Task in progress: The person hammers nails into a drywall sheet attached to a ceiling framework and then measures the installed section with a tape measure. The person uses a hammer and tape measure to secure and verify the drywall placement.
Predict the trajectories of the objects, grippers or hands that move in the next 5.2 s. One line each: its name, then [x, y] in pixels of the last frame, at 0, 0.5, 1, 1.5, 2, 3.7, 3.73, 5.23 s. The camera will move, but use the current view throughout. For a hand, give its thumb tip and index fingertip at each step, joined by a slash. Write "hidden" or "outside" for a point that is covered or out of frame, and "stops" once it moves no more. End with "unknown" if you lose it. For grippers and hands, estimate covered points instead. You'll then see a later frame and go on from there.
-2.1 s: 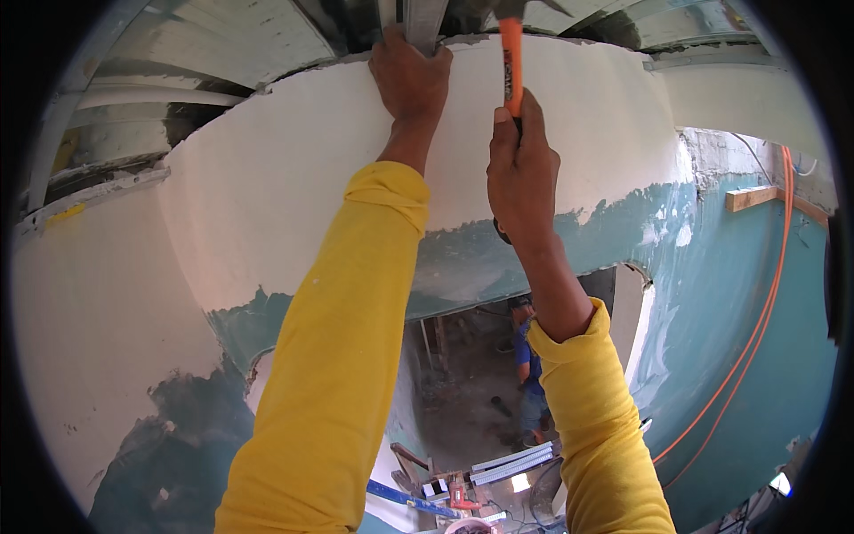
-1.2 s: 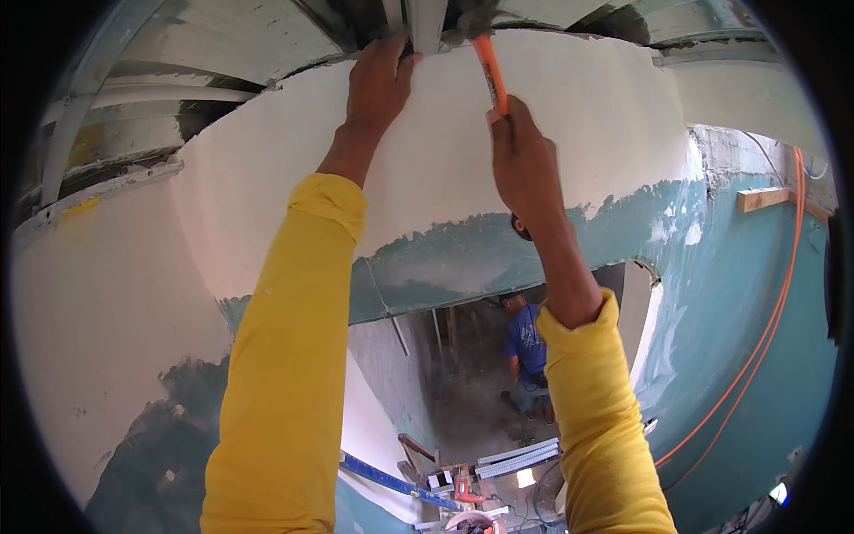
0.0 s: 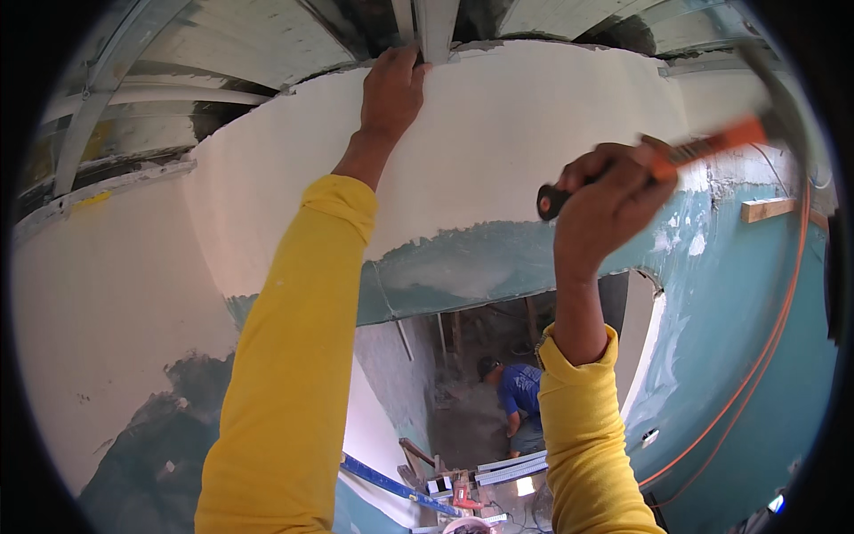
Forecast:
orange-handled claw hammer: [687, 152] [718, 194] [745, 236] [578, 127] [535, 108] [536, 127] [538, 121] [612, 426]
left hand: [427, 65]/[418, 47] [427, 65]/[420, 50] [432, 63]/[424, 43] [430, 45]/[419, 32] outside outside outside outside
right hand: [646, 147]/[632, 146] [705, 157]/[676, 152] [732, 184]/[705, 177] [553, 140]/[554, 166] [520, 110]/[524, 134] [517, 139]/[529, 154] [516, 136]/[527, 151] [594, 436]/[596, 444]

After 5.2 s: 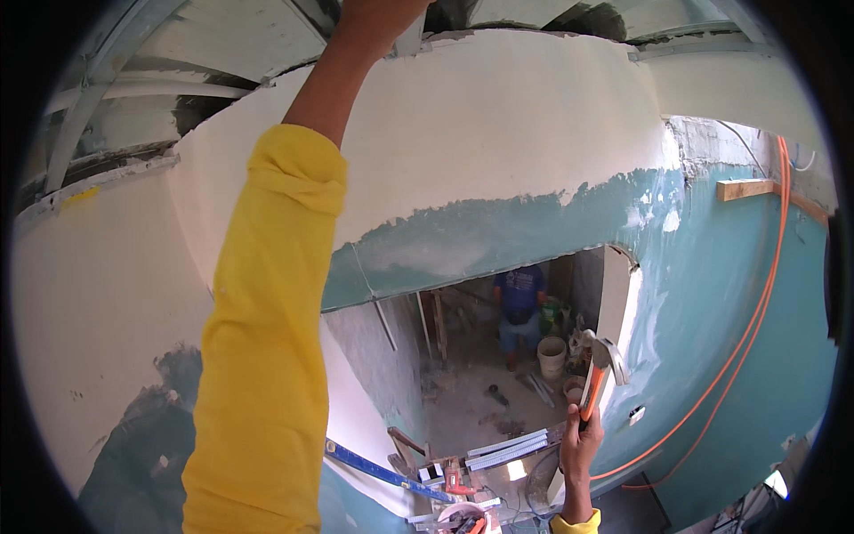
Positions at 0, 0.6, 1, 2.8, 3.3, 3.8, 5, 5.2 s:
orange-handled claw hammer: [591, 398] hidden hidden outside outside outside outside outside
right hand: [574, 408]/[577, 416] outside/[554, 529] outside outside outside outside outside outside

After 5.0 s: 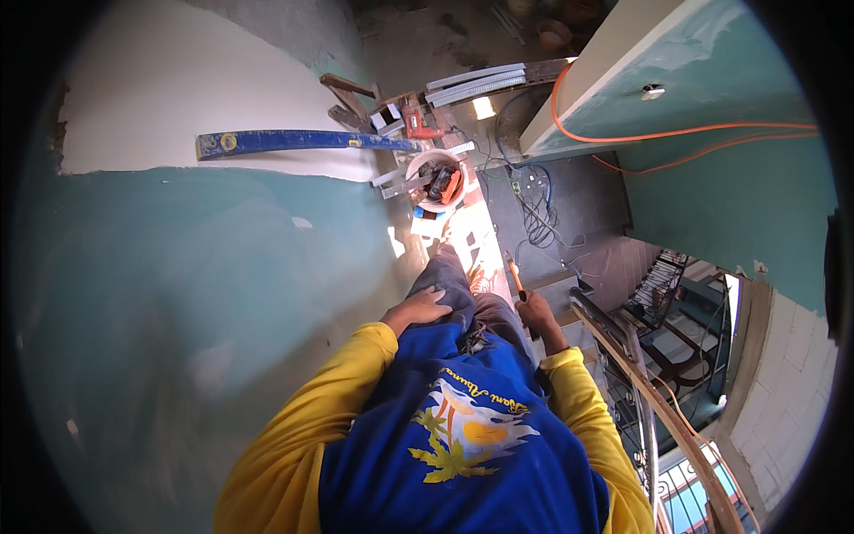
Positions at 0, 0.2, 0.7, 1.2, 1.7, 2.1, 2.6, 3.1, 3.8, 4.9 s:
orange-handled claw hammer: [518, 283] [488, 251] [433, 196] stops
tape measure: hidden hidden hidden hidden hidden hidden hidden hidden [427, 171] [498, 308]
left hand: [449, 309]/[441, 290] [455, 313]/[444, 287] [446, 285]/[437, 260] [442, 277]/[434, 264] [425, 250]/[423, 252] [426, 169]/[425, 165] [426, 172]/[425, 169] [424, 177]/[426, 167] [426, 172]/[425, 165] [490, 310]/[499, 288]
right hand: [518, 303]/[520, 305] [484, 260]/[488, 257] [428, 198]/[431, 204] [482, 268]/[491, 271] [468, 332]/[482, 341] [468, 341]/[483, 342] [465, 346]/[482, 344] [467, 345]/[485, 345] [471, 338]/[487, 338] [524, 305]/[487, 299]

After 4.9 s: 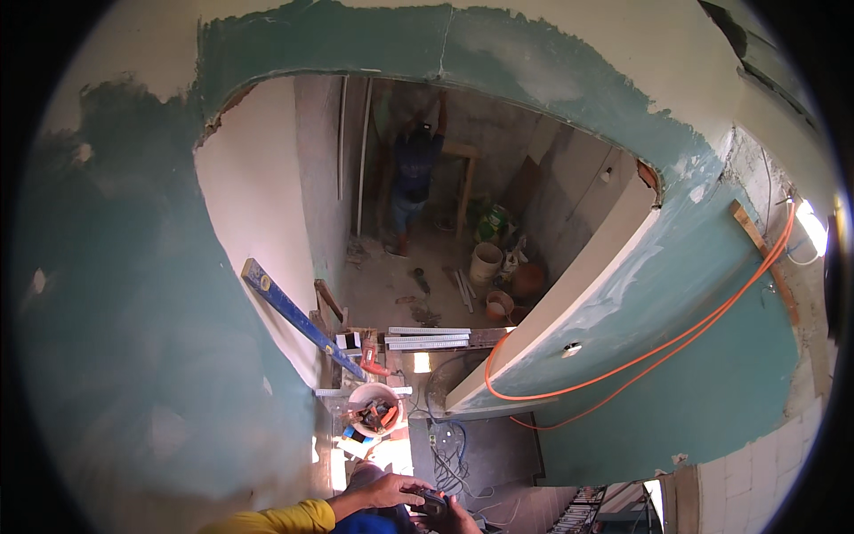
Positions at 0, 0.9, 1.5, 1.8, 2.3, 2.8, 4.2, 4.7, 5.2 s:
tape measure: [430, 502] [420, 520] [419, 520] [424, 521] [477, 533] outside outside outside hidden
left hand: [422, 502]/[431, 489] [415, 520]/[416, 507] [415, 524]/[418, 508] [415, 522]/[423, 507] [89, 349]/[132, 215] outside [369, 365]/[380, 358] [388, 509]/[383, 490] [388, 471]/[386, 468]
right hand: [455, 498]/[420, 496] [414, 524]/[420, 509] [411, 527]/[418, 509] [414, 528]/[421, 510] [463, 533]/[475, 528] outside outside outside outside

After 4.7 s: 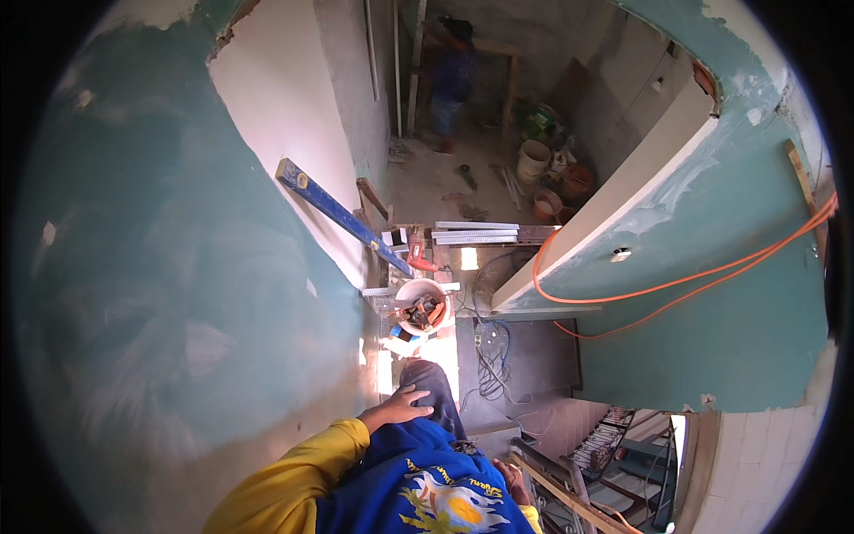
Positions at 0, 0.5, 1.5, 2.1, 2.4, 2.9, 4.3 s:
tape measure: [502, 467] hidden hidden hidden hidden hidden [527, 411]
left hand: [432, 412]/[428, 391] [434, 369]/[432, 367] [468, 258]/[457, 239] [423, 331]/[418, 327] [419, 331]/[413, 332] [414, 338]/[407, 340] [514, 283]/[513, 274]
right hand: [499, 462]/[494, 466] [486, 464]/[490, 465] [494, 423]/[498, 430] [493, 408]/[496, 414] [491, 403]/[496, 406] [485, 406]/[487, 415] [517, 416]/[531, 402]

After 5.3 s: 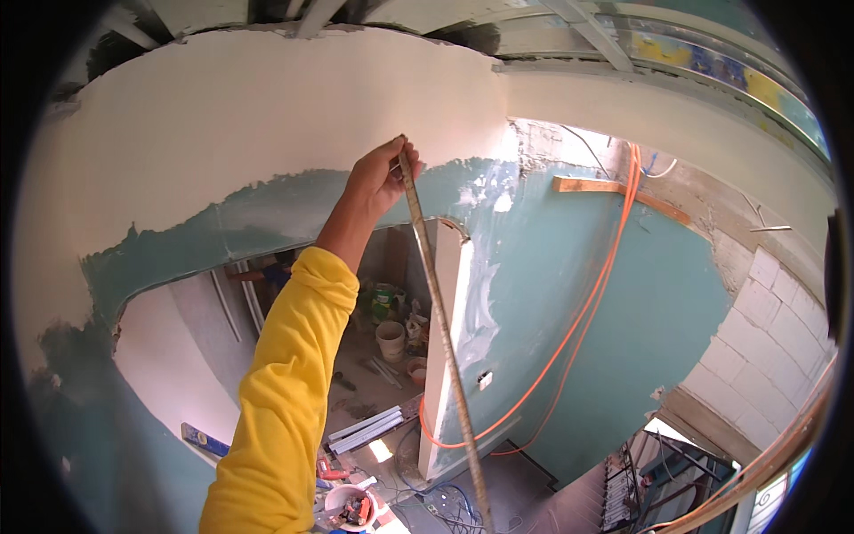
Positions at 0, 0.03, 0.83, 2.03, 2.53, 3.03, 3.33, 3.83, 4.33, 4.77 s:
tape measure: [488, 529] [499, 527] [468, 393] [403, 483] outside outside outside outside stops
left hand: [395, 141]/[400, 142] [392, 131]/[395, 132] [76, 115]/[80, 111] [107, 122]/[114, 122] [124, 121]/[124, 115] [132, 124]/[129, 122] stops
right hand: [495, 533]/[498, 528] [495, 533]/[498, 527] [517, 355]/[505, 365] [453, 497]/[452, 494] outside outside outside outside outside outside

